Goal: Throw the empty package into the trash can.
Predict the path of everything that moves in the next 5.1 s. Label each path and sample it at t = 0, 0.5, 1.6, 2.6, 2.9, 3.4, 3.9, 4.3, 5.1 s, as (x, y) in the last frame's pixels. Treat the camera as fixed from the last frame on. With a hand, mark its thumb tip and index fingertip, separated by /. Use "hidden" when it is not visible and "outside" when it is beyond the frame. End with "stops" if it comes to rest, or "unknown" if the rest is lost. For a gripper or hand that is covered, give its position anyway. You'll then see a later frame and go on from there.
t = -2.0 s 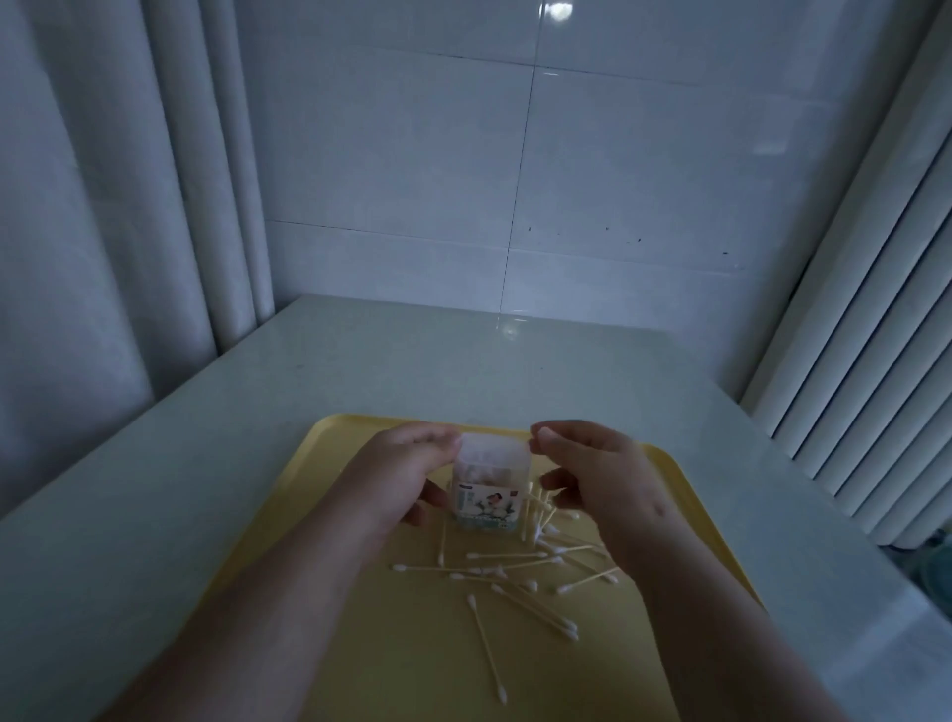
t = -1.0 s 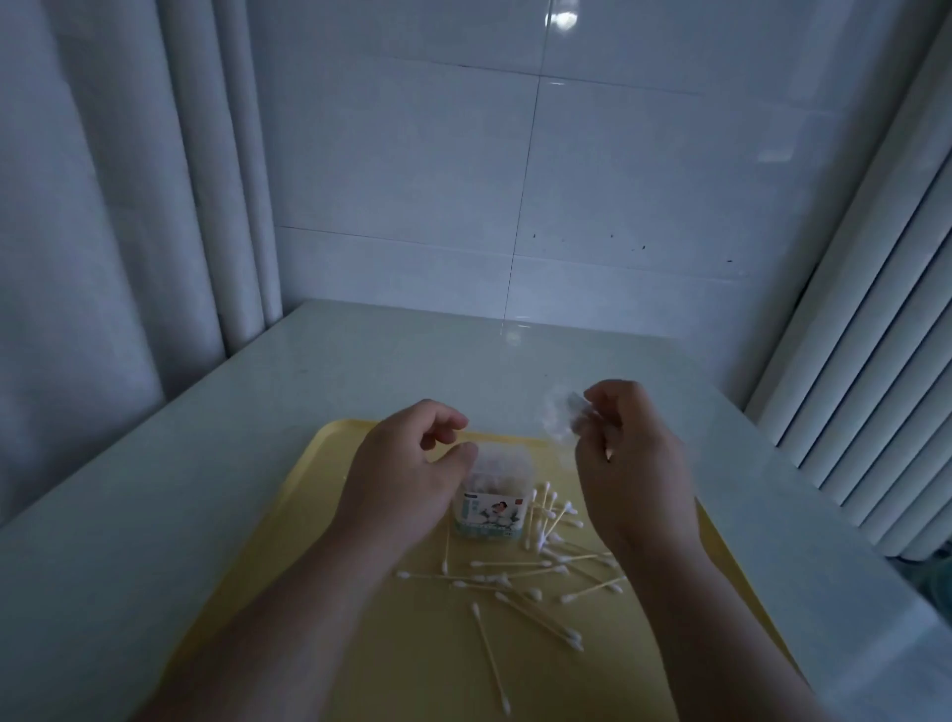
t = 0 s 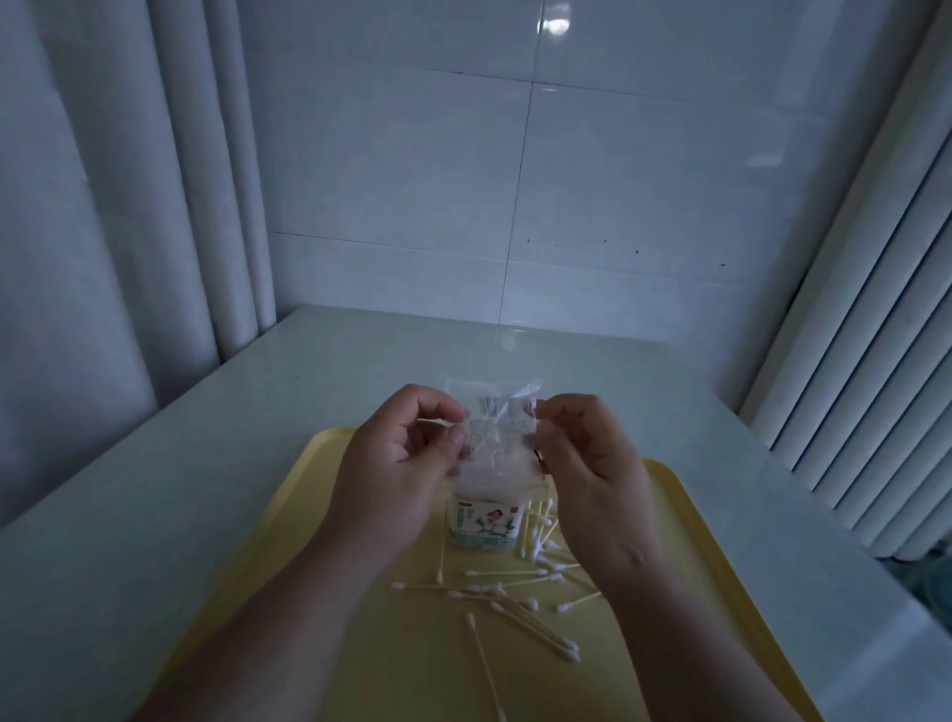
clear empty plastic package: (494, 427) (502, 452) (500, 424) (586, 389) (689, 399) outside outside outside outside
left hand: (457, 430)/(467, 424) (464, 439)/(487, 408) (463, 430)/(450, 413) (519, 392)/(535, 357) (613, 396)/(637, 366) (917, 546)/outside outside outside outside
right hand: (538, 422)/(534, 420) (526, 445)/(526, 442) (534, 437)/(547, 405) (646, 402)/(653, 384) (752, 417)/(774, 393) outside outside outside outside

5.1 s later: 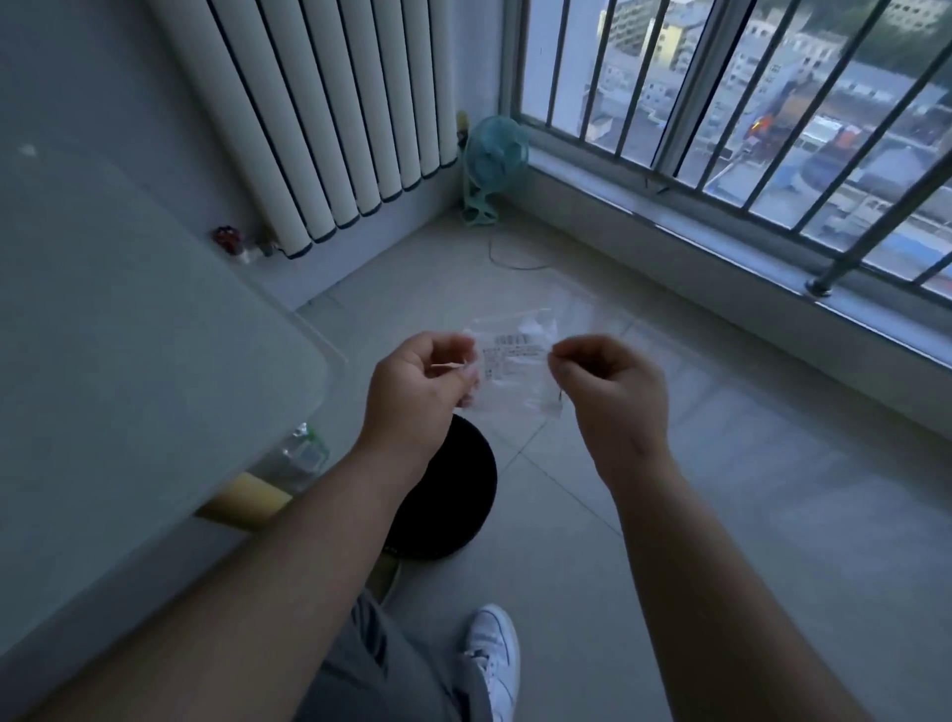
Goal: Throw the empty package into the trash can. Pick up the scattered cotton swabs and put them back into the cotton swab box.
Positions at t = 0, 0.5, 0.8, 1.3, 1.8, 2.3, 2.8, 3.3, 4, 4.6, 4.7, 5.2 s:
clear empty plastic package: (513, 362) (456, 445) (439, 458) hidden hidden hidden hidden hidden hidden hidden hidden hidden
left hand: (473, 368)/(475, 347) (428, 451)/(431, 433) (410, 465)/(413, 445) (394, 451)/(395, 436) (432, 397)/(436, 380) (469, 255)/(480, 248) outside outside unknown
right hand: (553, 359)/(551, 349) (491, 436)/(484, 430) (469, 456)/(464, 448) (461, 444)/(457, 439) (488, 390)/(482, 383) (530, 255)/(515, 239) outside outside unknown

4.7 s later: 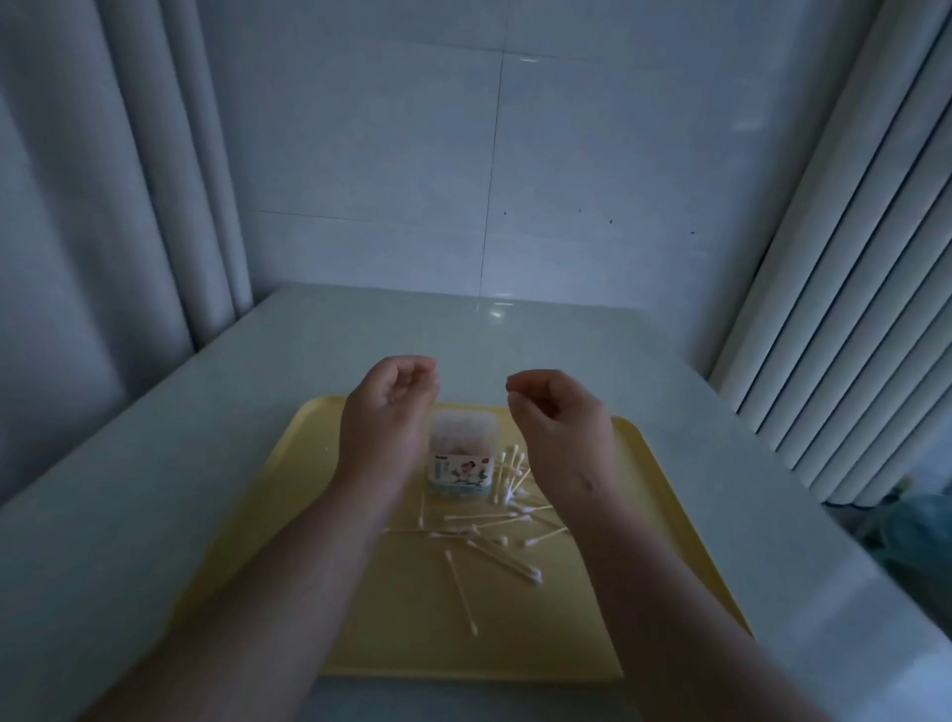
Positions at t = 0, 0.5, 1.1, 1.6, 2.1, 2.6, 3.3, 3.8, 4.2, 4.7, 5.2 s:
cotton swab box with hinged lid: (463, 457) (463, 457) (464, 454) (469, 461) (468, 448) (458, 420) (455, 412) (457, 413) (458, 411) (465, 452) (464, 453)
small bunch of cotton swabs: (510, 475) (510, 475) (510, 475) (510, 475) (510, 475) (511, 462) (496, 471) (507, 464) (523, 427) (529, 407) (510, 416)
left hand: (432, 371)/(437, 363) (433, 419)/(438, 403) (459, 465)/(458, 415) (468, 471)/(454, 381) (468, 458)/(455, 384) (458, 425)/(429, 360) (459, 420)/(426, 355) (461, 419)/(429, 356) (461, 421)/(428, 355) (467, 455)/(448, 386) (466, 456)/(448, 385)
right hand: (518, 394)/(509, 381) (485, 429)/(486, 408) (474, 449)/(482, 422) (494, 403)/(491, 412) (530, 432)/(520, 425) (483, 466)/(530, 454) (497, 473)/(517, 470) (505, 457)/(526, 462) (525, 422)/(538, 434) (542, 400)/(528, 403) (523, 410)/(509, 408)

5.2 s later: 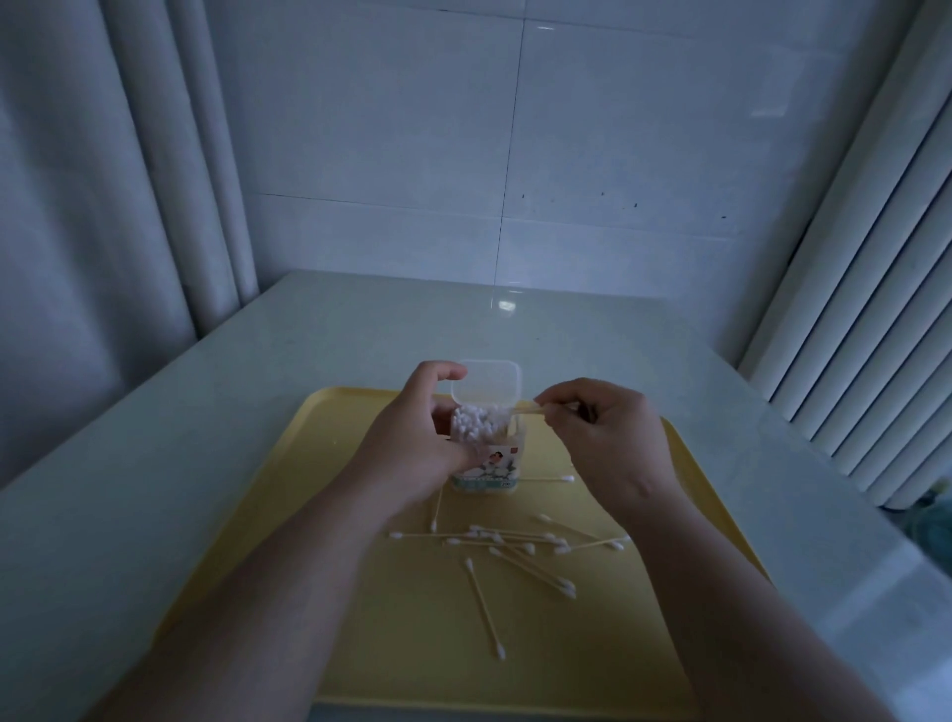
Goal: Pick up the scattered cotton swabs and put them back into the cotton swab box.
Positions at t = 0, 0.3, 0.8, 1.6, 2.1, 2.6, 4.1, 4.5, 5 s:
cotton swab box with hinged lid: (486, 450) (484, 445) (485, 443) (484, 444) (491, 444) (495, 446) (495, 451) (493, 451) (491, 405)
small bunch of cotton swabs: (540, 409) (542, 411) (559, 402) (562, 392) (526, 431) (522, 427) (519, 428) (594, 486) (589, 461)
left hand: (488, 453)/(468, 374) (491, 450)/(471, 368) (489, 447)/(470, 367) (486, 447)/(469, 367) (494, 451)/(480, 366) (500, 453)/(482, 367) (492, 462)/(480, 372) (494, 455)/(477, 371) (482, 400)/(480, 394)
right hand: (554, 402)/(537, 400) (567, 404)/(547, 401) (587, 395)/(562, 391) (575, 386)/(560, 382) (540, 421)/(517, 420) (533, 415)/(515, 416) (512, 411)/(498, 401) (627, 352)/(595, 375) (666, 346)/(622, 375)

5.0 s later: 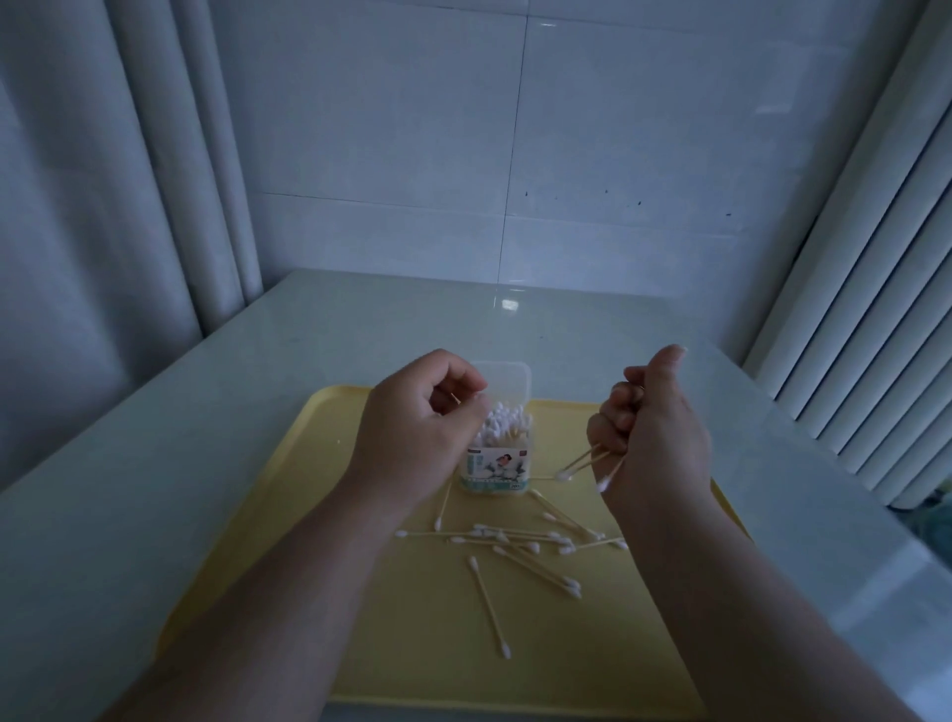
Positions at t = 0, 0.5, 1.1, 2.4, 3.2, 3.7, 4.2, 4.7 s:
cotton swab box with hinged lid: (497, 451) (497, 451) (497, 451) (498, 449) (502, 448) (496, 437) (497, 415) (503, 403)
small bunch of cotton swabs: (595, 460) (589, 455) (579, 465) (541, 416) (522, 432) hidden hidden hidden
left hand: (486, 399)/(485, 393) (549, 444)/(535, 455) (570, 482)/(561, 472) (511, 459)/(467, 346) (510, 459)/(472, 344) (497, 435)/(466, 343) (496, 411)/(466, 337) (491, 399)/(470, 330)
right hand: (671, 344)/(627, 374) (667, 341)/(622, 369) (655, 342)/(616, 374) (570, 382)/(552, 374) (543, 400)/(528, 397) (568, 441)/(553, 439) (546, 472)/(539, 464) (535, 491)/(532, 477)

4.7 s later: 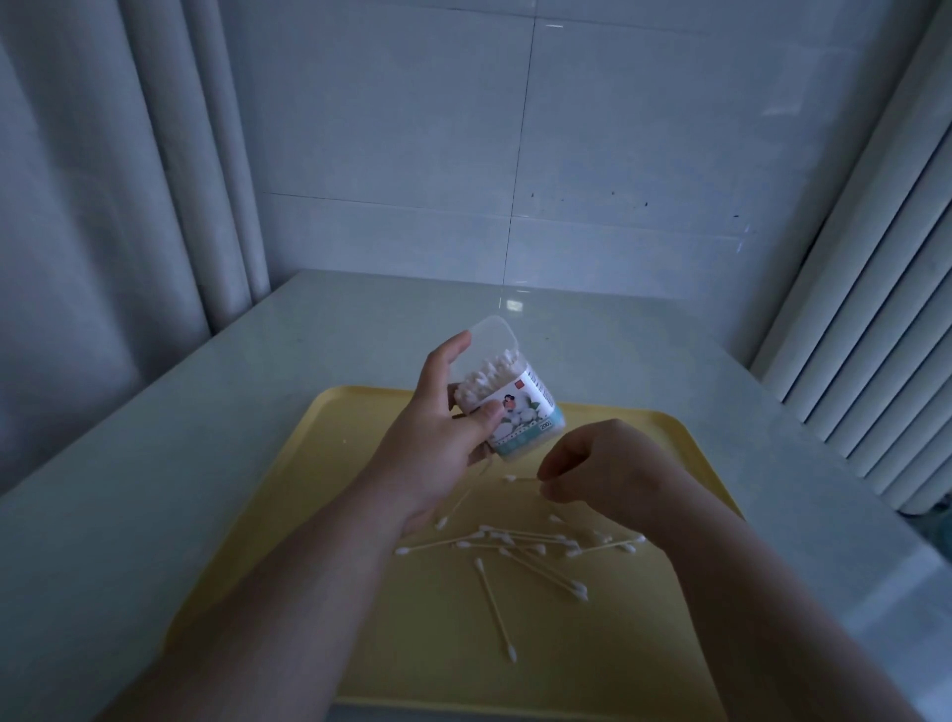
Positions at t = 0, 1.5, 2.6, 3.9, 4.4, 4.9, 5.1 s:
cotton swab box with hinged lid: (510, 403) (517, 379) (522, 380) (499, 366) (499, 365) (500, 365) (493, 360)
large bunch of cotton swabs: (521, 548) (521, 548) (521, 548) (513, 544) (504, 535) (477, 538) (476, 527)
left hand: (499, 400)/(478, 330) (504, 397)/(481, 358) (508, 397)/(486, 358) (486, 381)/(464, 345) (487, 381)/(464, 343) (487, 382)/(464, 344) (483, 376)/(456, 340)
right hand: (542, 493)/(539, 478) (485, 476)/(487, 463) (488, 483)/(487, 476) (487, 588)/(475, 486) (506, 542)/(481, 494) (451, 539)/(443, 526) (460, 518)/(456, 518)

